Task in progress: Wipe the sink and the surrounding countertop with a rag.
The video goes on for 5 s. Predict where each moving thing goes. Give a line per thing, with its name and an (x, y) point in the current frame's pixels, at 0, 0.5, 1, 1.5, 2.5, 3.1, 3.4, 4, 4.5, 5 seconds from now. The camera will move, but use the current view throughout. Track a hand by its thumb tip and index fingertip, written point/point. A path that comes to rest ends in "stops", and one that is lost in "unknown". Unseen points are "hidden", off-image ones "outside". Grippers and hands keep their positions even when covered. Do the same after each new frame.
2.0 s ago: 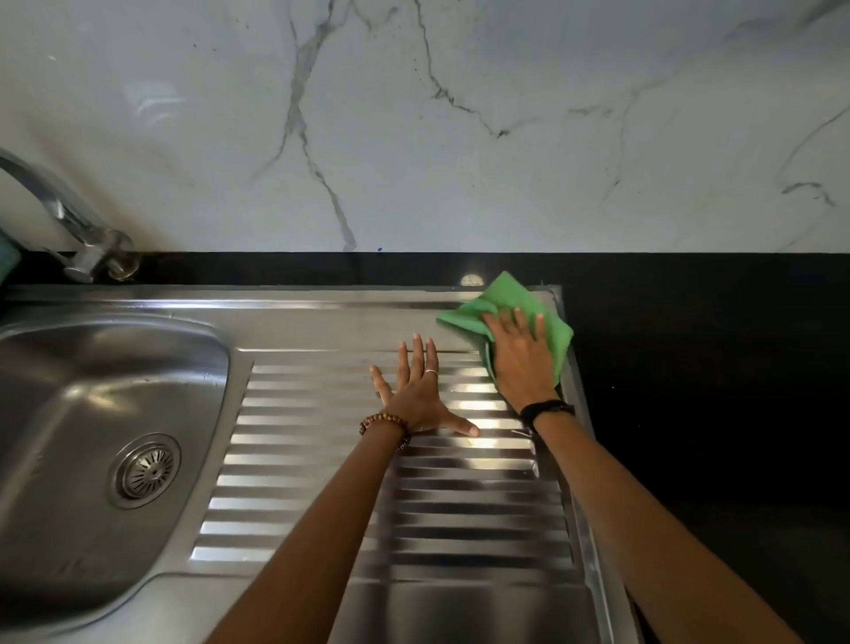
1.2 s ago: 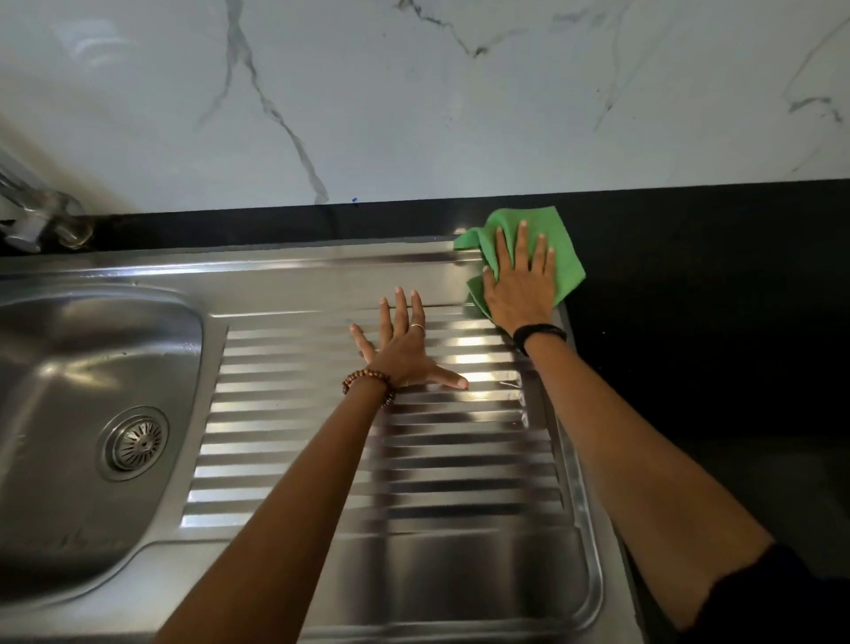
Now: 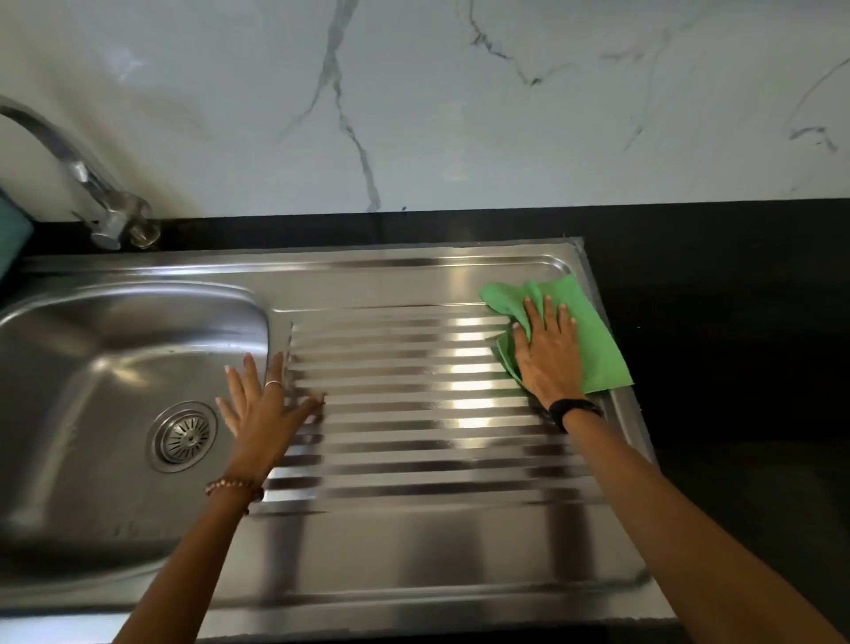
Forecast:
green rag: (558, 332) (315, 328) (335, 350) (544, 342) (557, 365) (304, 362) (322, 375) (555, 374) (565, 402) (316, 399)
left hand: (319, 392)/(273, 345) (330, 410)/(259, 365) (352, 414)/(284, 372) (497, 444)/(434, 365) (385, 445)/(312, 380) (339, 440)/(260, 399) (341, 438)/(263, 402) (468, 460)/(419, 405) (350, 503)/(290, 436) (303, 512)/(248, 455)
right hand: (518, 327)/(531, 299) (278, 338)/(279, 310) (318, 373)/(297, 335) (520, 348)/(516, 314) (520, 365)/(542, 336) (267, 386)/(257, 357) (300, 402)/(279, 373) (534, 384)/(526, 348) (536, 405)/(538, 367) (272, 420)/(275, 386)

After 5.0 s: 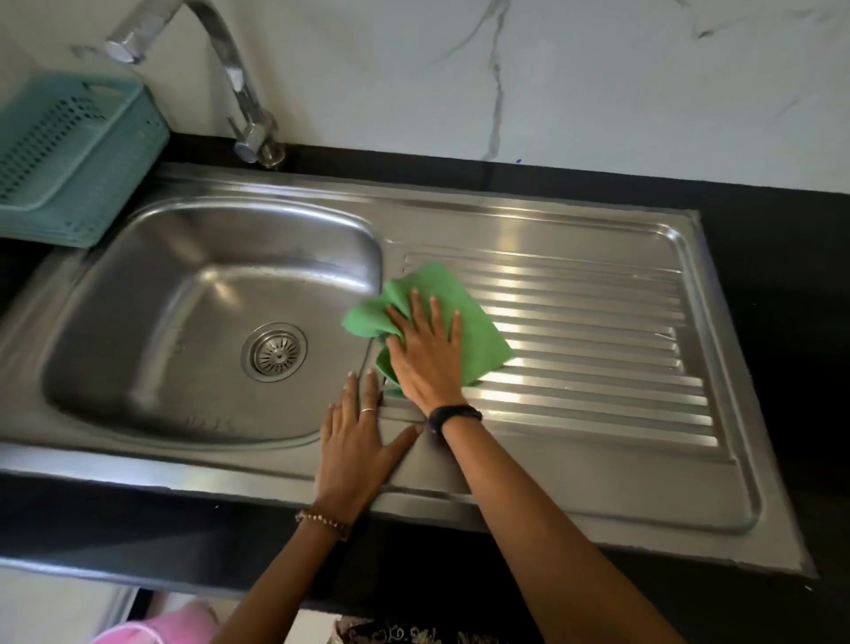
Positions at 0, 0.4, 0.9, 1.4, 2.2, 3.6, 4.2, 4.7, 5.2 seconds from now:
green rag: (429, 325) (419, 359) (689, 387) (695, 422) (409, 373) (410, 396) (672, 441) (717, 475) (699, 497)
left hand: (416, 421)/(367, 364) (410, 426)/(356, 372) (559, 493)/(540, 402) (545, 490)/(527, 397) (423, 466)/(358, 395) (414, 488)/(353, 417) (565, 534)/(541, 444) (593, 532)/(579, 457) (555, 517)/(549, 449)
right hand: (390, 337)/(390, 308) (390, 375)/(379, 339) (658, 393)/(661, 354) (660, 421)/(672, 381) (374, 412)/(362, 369) (376, 432)/(370, 385) (641, 450)/(649, 401) (706, 508)/(724, 454) (694, 539)/(695, 487)

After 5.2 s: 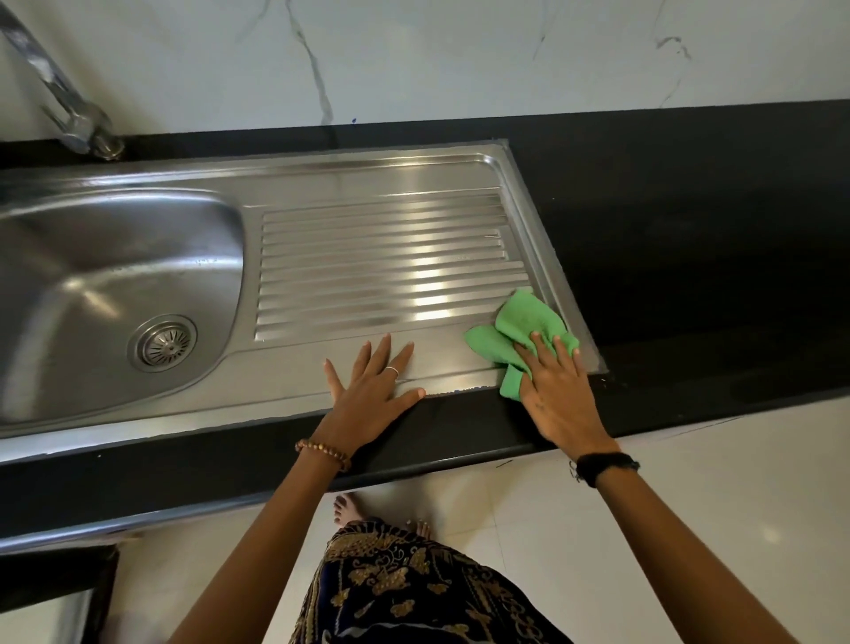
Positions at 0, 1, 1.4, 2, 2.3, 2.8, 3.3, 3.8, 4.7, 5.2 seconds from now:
green rag: (522, 339) (474, 347) (277, 344) (223, 381) (107, 414) (90, 422) (77, 423) outside outside outside
left hand: (419, 386)/(408, 337) (255, 405)/(203, 370) (247, 401)/(205, 369) (47, 416)/(67, 388) outside outside outside outside outside outside
right hand: (523, 370)/(520, 334) (491, 369)/(456, 362) (261, 380)/(230, 361) (220, 425)/(205, 395) (81, 430)/(57, 413) (82, 423)/(75, 413) (86, 427)/(53, 425) outside outside outside

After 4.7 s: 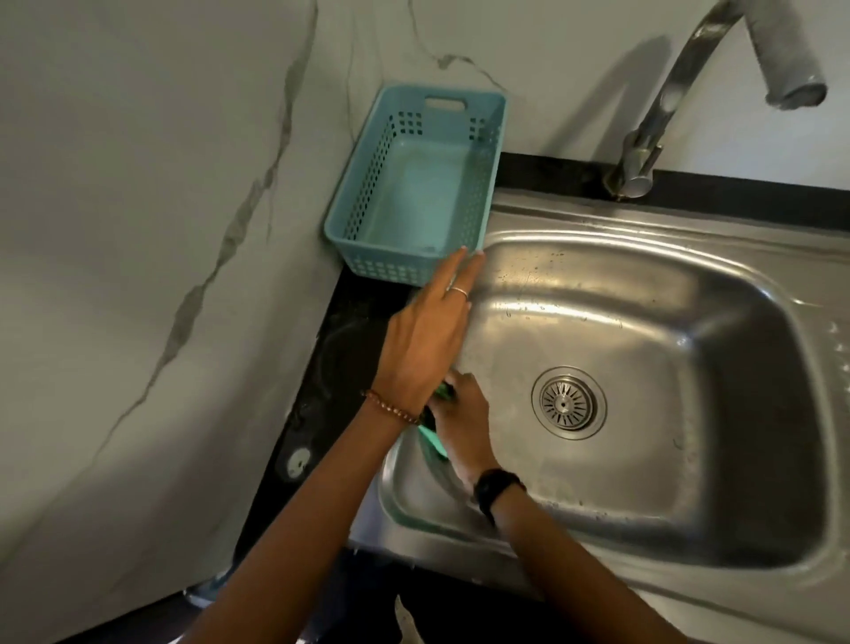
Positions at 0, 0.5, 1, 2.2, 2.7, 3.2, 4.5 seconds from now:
green rag: (434, 420) (422, 409) (475, 266) (599, 240) (588, 241) (734, 277) (449, 487)
left hand: (467, 299)/(475, 248) (455, 237)/(446, 238) (451, 260)/(445, 258) (503, 309)/(500, 252) (499, 340)/(519, 277) (589, 473)/(587, 438) (399, 413)/(431, 389)
right hand: (429, 393)/(419, 390) (425, 403)/(423, 390) (486, 255)/(474, 238) (614, 248)/(620, 228) (606, 252)/(606, 223) (765, 290)/(762, 271) (450, 458)/(455, 472)

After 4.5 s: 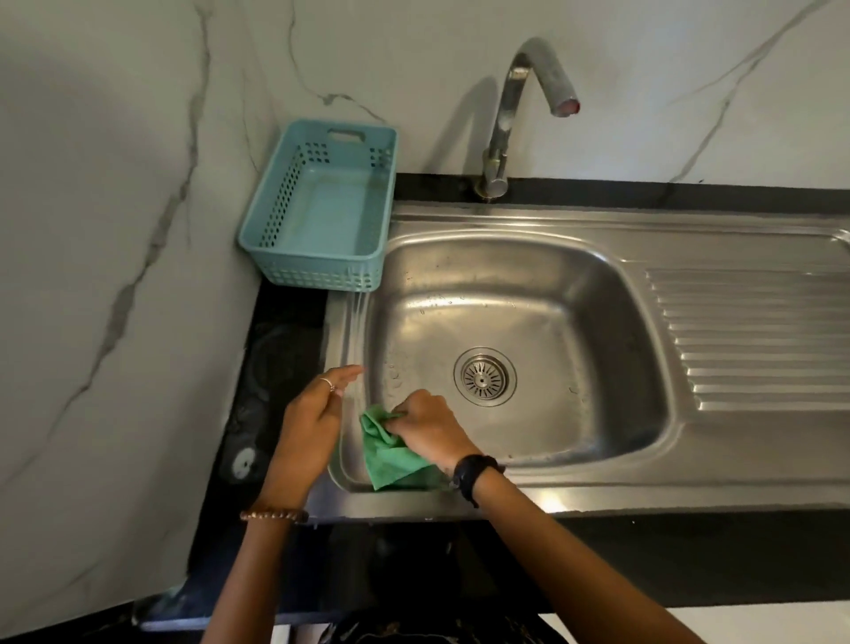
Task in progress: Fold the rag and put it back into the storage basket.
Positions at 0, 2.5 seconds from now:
green rag: (393, 451) (494, 314)
left hand: (337, 391)/(362, 365) (450, 322)/(446, 264)
right hand: (389, 425)/(396, 438) (490, 297)/(474, 285)

